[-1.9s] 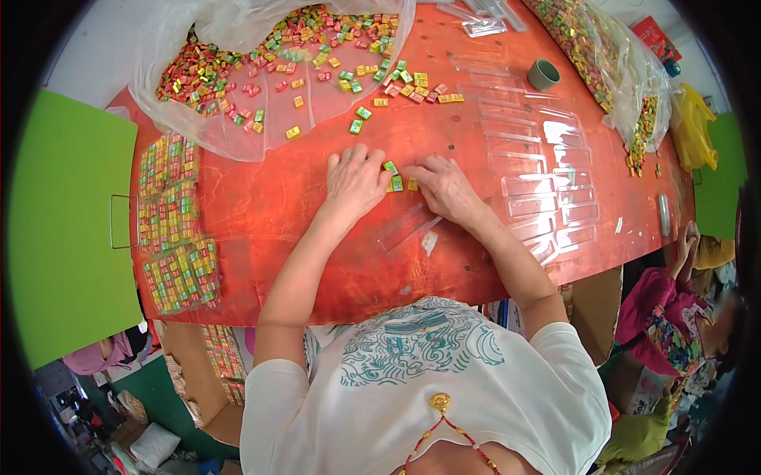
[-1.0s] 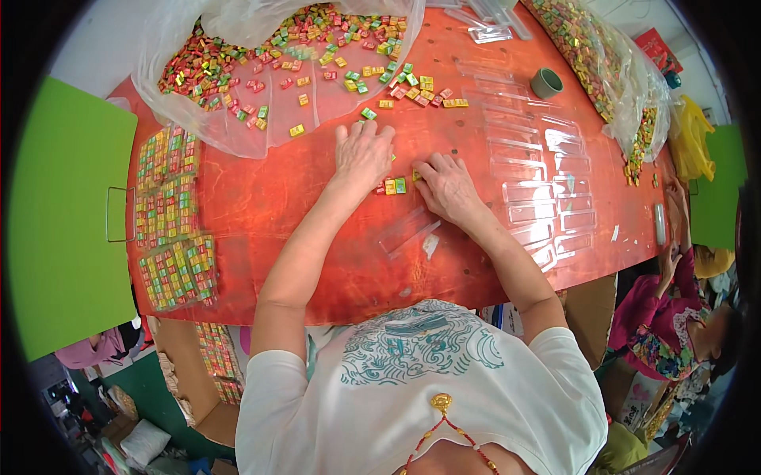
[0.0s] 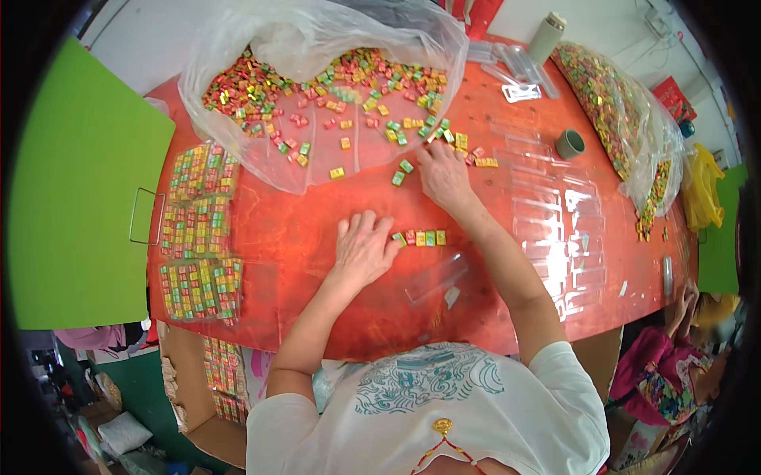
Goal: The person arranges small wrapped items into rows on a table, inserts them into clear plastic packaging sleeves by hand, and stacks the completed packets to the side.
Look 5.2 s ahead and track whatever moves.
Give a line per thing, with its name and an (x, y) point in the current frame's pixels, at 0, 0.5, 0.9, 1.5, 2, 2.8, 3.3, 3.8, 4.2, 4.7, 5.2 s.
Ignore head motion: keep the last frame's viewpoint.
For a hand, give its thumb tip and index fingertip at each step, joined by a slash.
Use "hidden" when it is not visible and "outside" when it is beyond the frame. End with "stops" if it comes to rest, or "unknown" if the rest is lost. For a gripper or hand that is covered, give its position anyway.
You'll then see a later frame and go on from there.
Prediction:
row of colorful wrapped candies: (421, 239) (418, 236) (415, 234) (419, 232) (418, 231) (414, 234) (435, 272) (435, 280) (435, 283) (447, 274) (442, 263)
left hand: (390, 237)/(383, 221) (334, 189)/(331, 184) (383, 252)/(372, 245) (387, 252)/(384, 229) (384, 247)/(383, 223) (402, 242)/(405, 224) (427, 289)/(426, 265) (415, 300)/(417, 279) (421, 315)/(415, 281) (425, 311)/(422, 276) (430, 294)/(426, 255)
right hand: (425, 167)/(419, 150) (448, 198)/(446, 190) (434, 177)/(436, 169) (454, 228)/(449, 212) (447, 244)/(445, 223) (428, 244)/(421, 226) (451, 277)/(442, 259) (458, 273)/(451, 258) (460, 279)/(455, 260) (448, 304)/(440, 288) (461, 277)/(458, 260)

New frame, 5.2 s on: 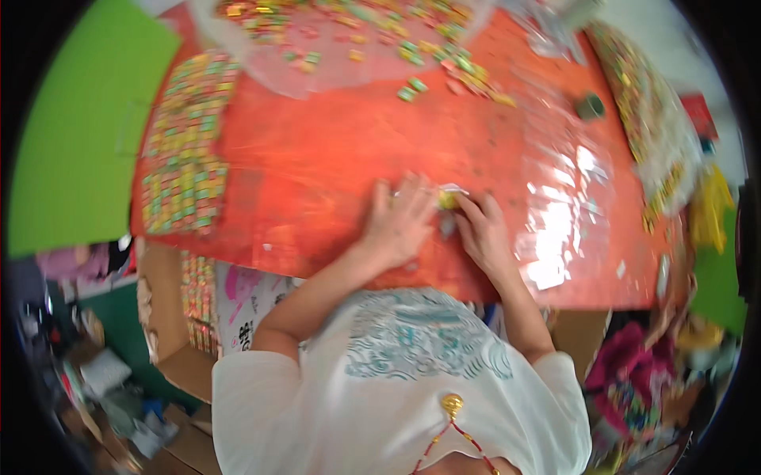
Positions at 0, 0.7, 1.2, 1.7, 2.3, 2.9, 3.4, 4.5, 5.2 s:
clear plastic sleeve: (442, 198) (280, 116) (238, 59) hidden hidden hidden hidden hidden hidden
row of colorful wrapped candies: (444, 199) (286, 115) (240, 59) hidden hidden hidden hidden hidden hidden
clear plastic sleeve: hidden hidden hidden hidden hidden (441, 120) (440, 110) (406, 115) (406, 115)
clear plastic sleeve: hidden hidden hidden hidden hidden (456, 139) (432, 124) (407, 149) (407, 149)
clear plastic sleeve: hidden hidden hidden hidden hidden hidden (422, 162) (417, 178) (417, 178)
left hand: (427, 229)/(429, 185) (282, 141)/(273, 117) (246, 78)/(240, 70) (277, 81)/(265, 59) (466, 245)/(491, 220) (383, 168)/(383, 132) (397, 163)/(395, 126) (388, 120)/(393, 100) (392, 121)/(393, 109)
right hand: (461, 216)/(461, 197) (475, 208)/(471, 193) (477, 219)/(473, 208) (498, 270)/(521, 247) (493, 241)/(518, 214) (400, 171)/(414, 141) (437, 159)/(451, 130) (429, 137)/(431, 122) (421, 112)/(418, 98)

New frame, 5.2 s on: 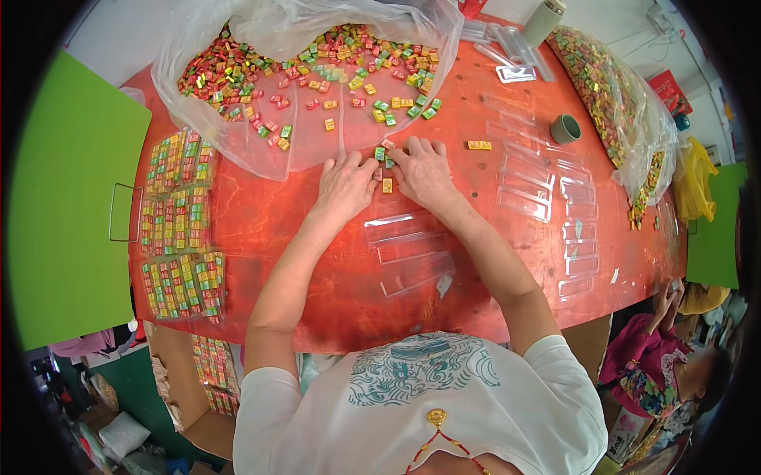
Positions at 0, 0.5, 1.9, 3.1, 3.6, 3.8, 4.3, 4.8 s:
clear plastic sleeve: (388, 209) (388, 209) (388, 209) (388, 209) (388, 209) (401, 237) (393, 229) (389, 223)
row of colorful wrapped candies: hidden (393, 182) (386, 188) (379, 186) (407, 221) (401, 220) (393, 218) (390, 215)
left hand: (371, 182)/(371, 170) (378, 197)/(379, 169) (371, 198)/(372, 172) (364, 197)/(366, 181) (385, 232)/(388, 209) (393, 240)/(390, 201) (378, 229)/(366, 186) (364, 224)/(362, 203)
right hand: (399, 168)/(394, 154) (409, 191)/(410, 179) (402, 184)/(409, 177) (393, 196)/(391, 181) (420, 233)/(422, 220) (419, 227)/(421, 219) (423, 199)/(424, 191) (415, 207)/(410, 194)

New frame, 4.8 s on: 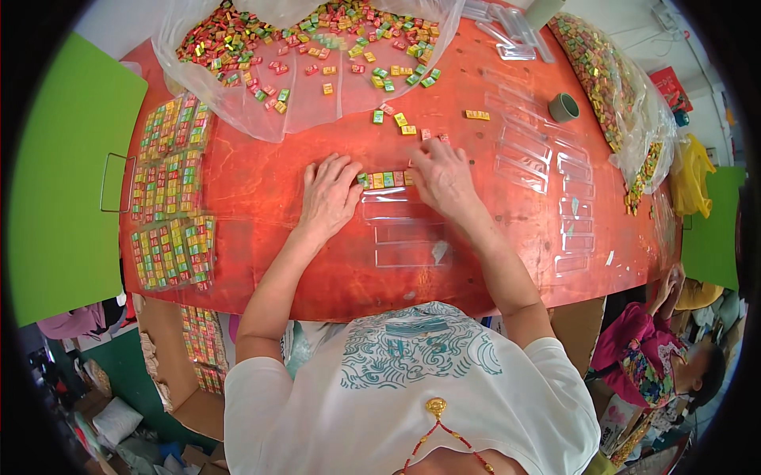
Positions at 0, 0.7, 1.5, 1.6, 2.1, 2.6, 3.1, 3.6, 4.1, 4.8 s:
clear plastic sleeve: (386, 180) (373, 182) (403, 176) (409, 173) (406, 168) (393, 161) (308, 164) (290, 181) stops
row of colorful wrapped candies: (386, 180) (373, 182) (397, 175) (405, 173) (404, 168) (392, 161) (308, 164) (289, 181) stops
row of colorful wrapped candies: hidden hidden hidden hidden hidden hidden hidden hidden (375, 139) (397, 136)
left hand: (359, 188)/(358, 167) (359, 189)/(358, 169) (378, 189)/(374, 150) (389, 188)/(395, 156) (388, 182)/(393, 155) (371, 170)/(377, 147) (304, 173)/(300, 149) (374, 129)/(382, 114) (364, 154)/(358, 138) (387, 140)/(384, 129)
right hand: (412, 171)/(407, 159) (388, 190)/(376, 181) (450, 153)/(453, 140) (445, 147)/(451, 135) (419, 173)/(422, 162) (420, 174)/(418, 168) (428, 144)/(429, 132) (398, 128)/(395, 116) (389, 138)/(389, 127) (406, 144)/(410, 133)

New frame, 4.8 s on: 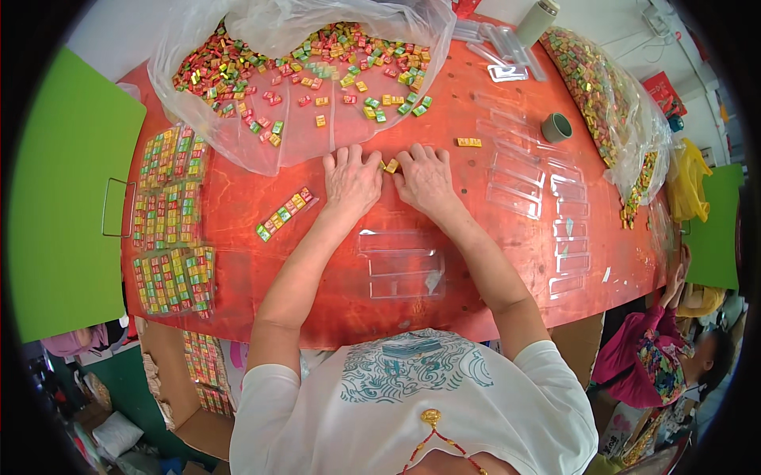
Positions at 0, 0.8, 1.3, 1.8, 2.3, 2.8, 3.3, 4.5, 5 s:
clear plastic sleeve: (394, 241) (394, 241) (394, 241) (394, 241) (394, 241) (394, 241) (394, 241) (382, 211) (386, 211)
left hand: (378, 171)/(375, 161) (380, 175)/(380, 159) (382, 175)/(381, 156) (389, 167)/(388, 154) (387, 169)/(384, 153) (358, 187)/(346, 153) (363, 179)/(359, 165) (350, 180)/(345, 160) (359, 176)/(367, 159)
right hand: (397, 175)/(401, 163) (406, 171)/(411, 163) (402, 154)/(404, 151) (406, 164)/(403, 150) (451, 149)/(451, 143) (412, 152)/(411, 138) (399, 168)/(391, 145) (403, 200)/(405, 187) (391, 171)/(394, 162)

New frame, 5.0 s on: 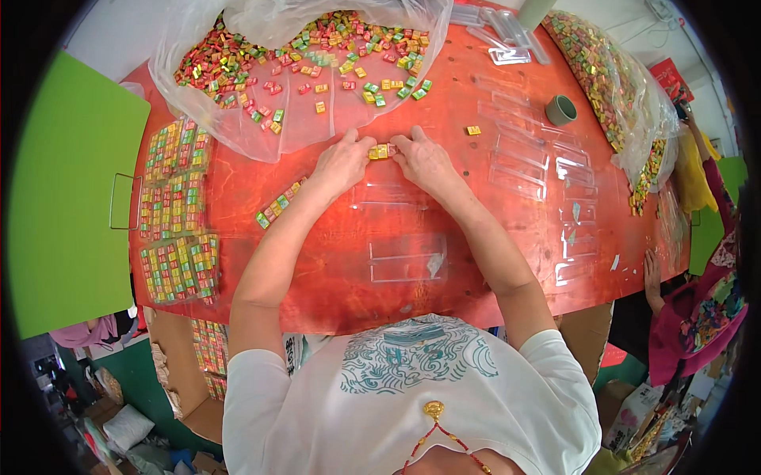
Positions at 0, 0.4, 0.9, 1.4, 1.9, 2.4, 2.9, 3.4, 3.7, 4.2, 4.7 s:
clear plastic sleeve: (388, 195) (388, 195) (396, 189) (395, 189) (391, 187) (362, 178) (299, 185) (293, 197) (289, 205) stops
row of colorful wrapped candies: (380, 152) (391, 191) (396, 189) (395, 190) (391, 187) (362, 178) (299, 183) (292, 196) (288, 203) stops
clear plastic sleeve: (404, 247) (404, 247) (404, 247) (404, 247) (404, 247) (404, 247) (387, 242) (404, 192) stops
clear plastic sleeve: (407, 270) (407, 270) (407, 270) (407, 270) (407, 270) (407, 270) (388, 265) (403, 225) stops
handful of colorful wrapped candies: hidden hidden hidden hidden hidden hidden hidden hidden (349, 60) (359, 57) (383, 138)
left hand: (363, 160)/(371, 144) (371, 200)/(379, 179) (381, 209)/(374, 165) (384, 218)/(376, 175) (388, 215)/(387, 182) (349, 197)/(356, 181) (295, 207)/(285, 177) (304, 177)/(290, 144) (295, 86)/(287, 67) (355, 58)/(351, 43) (384, 165)/(376, 124)
right hand: (395, 155)/(397, 146) (412, 200)/(410, 182) (422, 195)/(422, 181) (413, 193)/(412, 180) (417, 194)/(409, 181) (428, 191)/(425, 173) (400, 268)/(389, 237) (390, 136)/(391, 112) (392, 64)/(398, 53) (362, 61)/(368, 50) (385, 156)/(385, 122)

